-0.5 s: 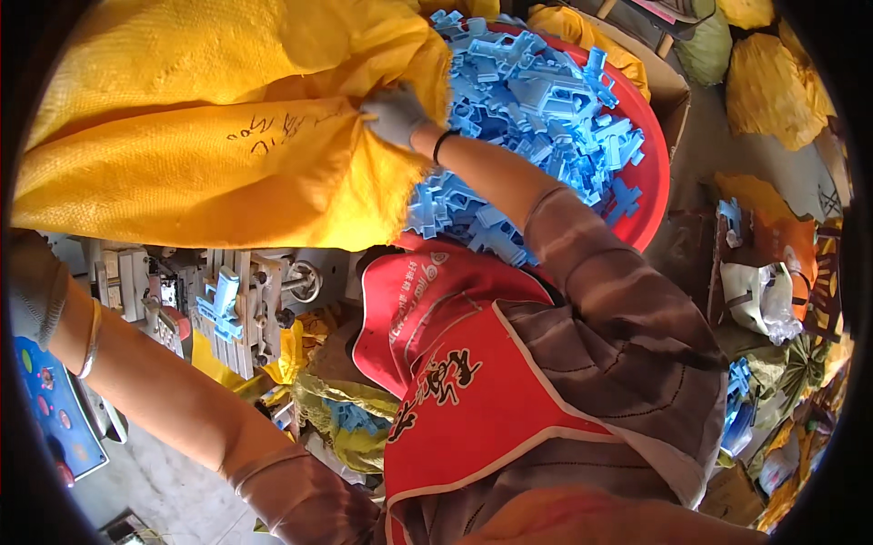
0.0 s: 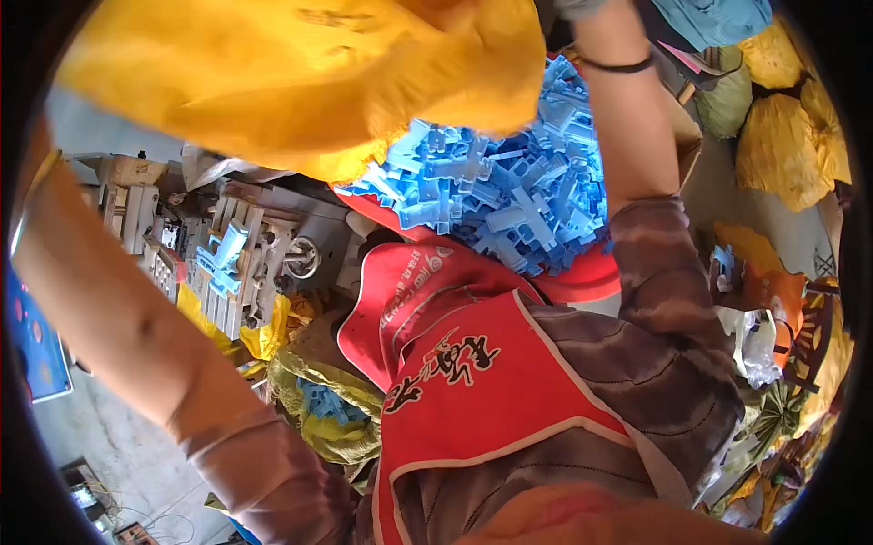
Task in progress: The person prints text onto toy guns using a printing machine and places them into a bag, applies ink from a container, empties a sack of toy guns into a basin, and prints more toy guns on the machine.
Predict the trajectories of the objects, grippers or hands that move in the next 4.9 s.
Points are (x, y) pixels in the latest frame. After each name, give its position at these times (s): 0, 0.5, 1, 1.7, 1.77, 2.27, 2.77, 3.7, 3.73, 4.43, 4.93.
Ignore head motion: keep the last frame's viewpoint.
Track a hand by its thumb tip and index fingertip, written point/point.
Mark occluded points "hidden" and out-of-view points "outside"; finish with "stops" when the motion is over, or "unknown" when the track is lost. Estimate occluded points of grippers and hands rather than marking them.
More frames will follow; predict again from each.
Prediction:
large yellow woven sack: (307, 75) (486, 74) (706, 156) (425, 134) (420, 109) (628, 164) (710, 176) stops
heap of light blue toy guns: (498, 184) (498, 184) (458, 155) (462, 163) (462, 163) (462, 163) (462, 163) (427, 127) (429, 126) (486, 119) (484, 134)

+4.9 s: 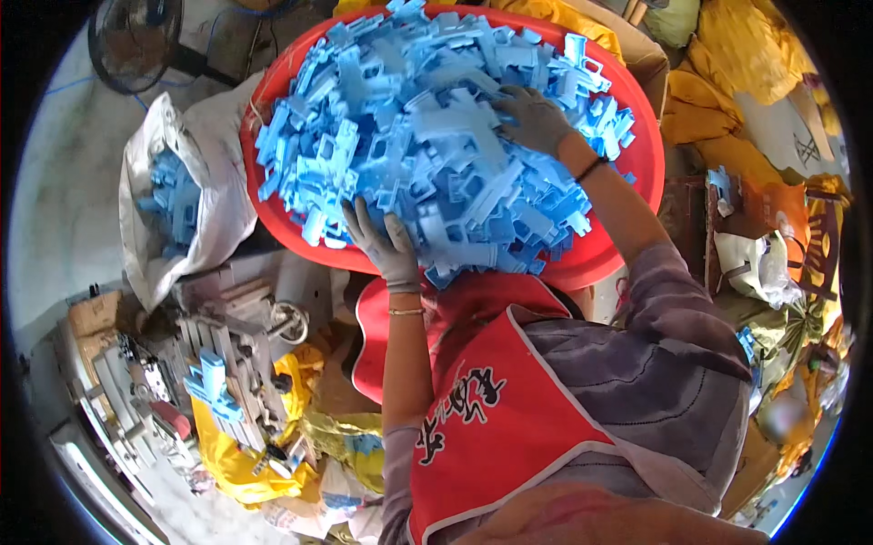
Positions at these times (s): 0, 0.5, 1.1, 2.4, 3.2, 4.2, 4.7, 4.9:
light blue toy gun: (211, 386) (211, 386) (211, 386) (257, 458) hidden hidden hidden hidden
light blue toy gun: hidden hidden hidden hidden hidden (346, 238) (324, 377) (297, 354)
heap of light blue toy guns: (439, 143) (400, 205) (364, 251) stops
left hand: (391, 214)/(357, 198) (394, 257)/(363, 245) (388, 372)/(378, 364) (282, 461)/(271, 466) (382, 478)/(375, 484) (364, 397)/(351, 387) (333, 391)/(310, 380) (340, 384)/(310, 373)
right hand: (501, 122)/(494, 98) (513, 147)/(502, 108) (476, 99)/(469, 61) (207, 330)/(196, 319) (298, 210)/(288, 204) (370, 207)/(332, 211) (358, 347)/(327, 327) (356, 359)/(332, 340)

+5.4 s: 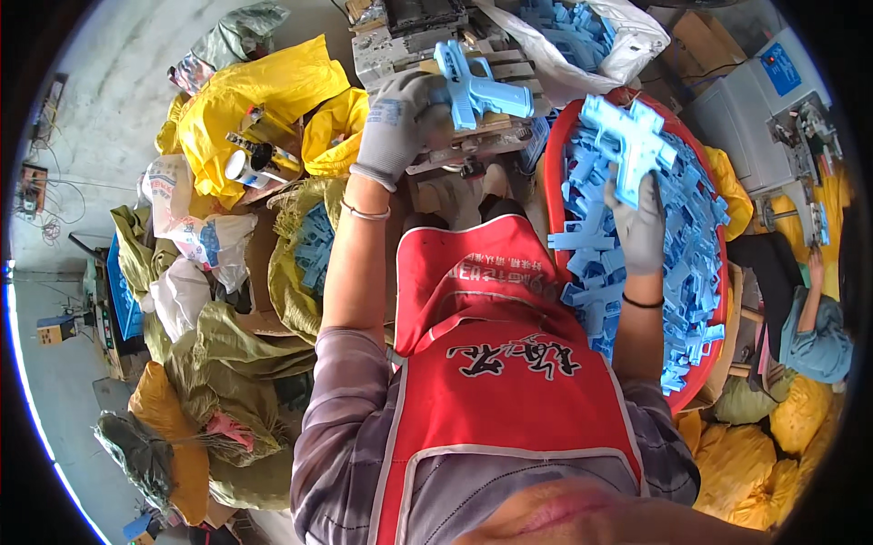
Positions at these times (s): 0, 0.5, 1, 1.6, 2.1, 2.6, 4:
light blue toy gun: (475, 90) (324, 176) (317, 258) hidden hidden hidden hidden
light blue toy gun: (630, 140) (470, 87) (474, 93) (474, 93) (474, 93) (472, 90) hidden
light blue toy gun: hidden hidden hidden hidden hidden (629, 156) (442, 84)
left hand: (442, 109)/(436, 78) (312, 212)/(300, 199) (287, 277)/(278, 270) (346, 247)/(344, 237) (371, 218)/(369, 203) (443, 105)/(432, 82) (372, 219)/(368, 204)
right hand: (650, 174)/(630, 153) (511, 109)/(485, 82) (593, 190)/(591, 174) (622, 249)/(616, 234) (632, 260)/(620, 233) (643, 194)/(639, 175) (637, 198)/(649, 184)

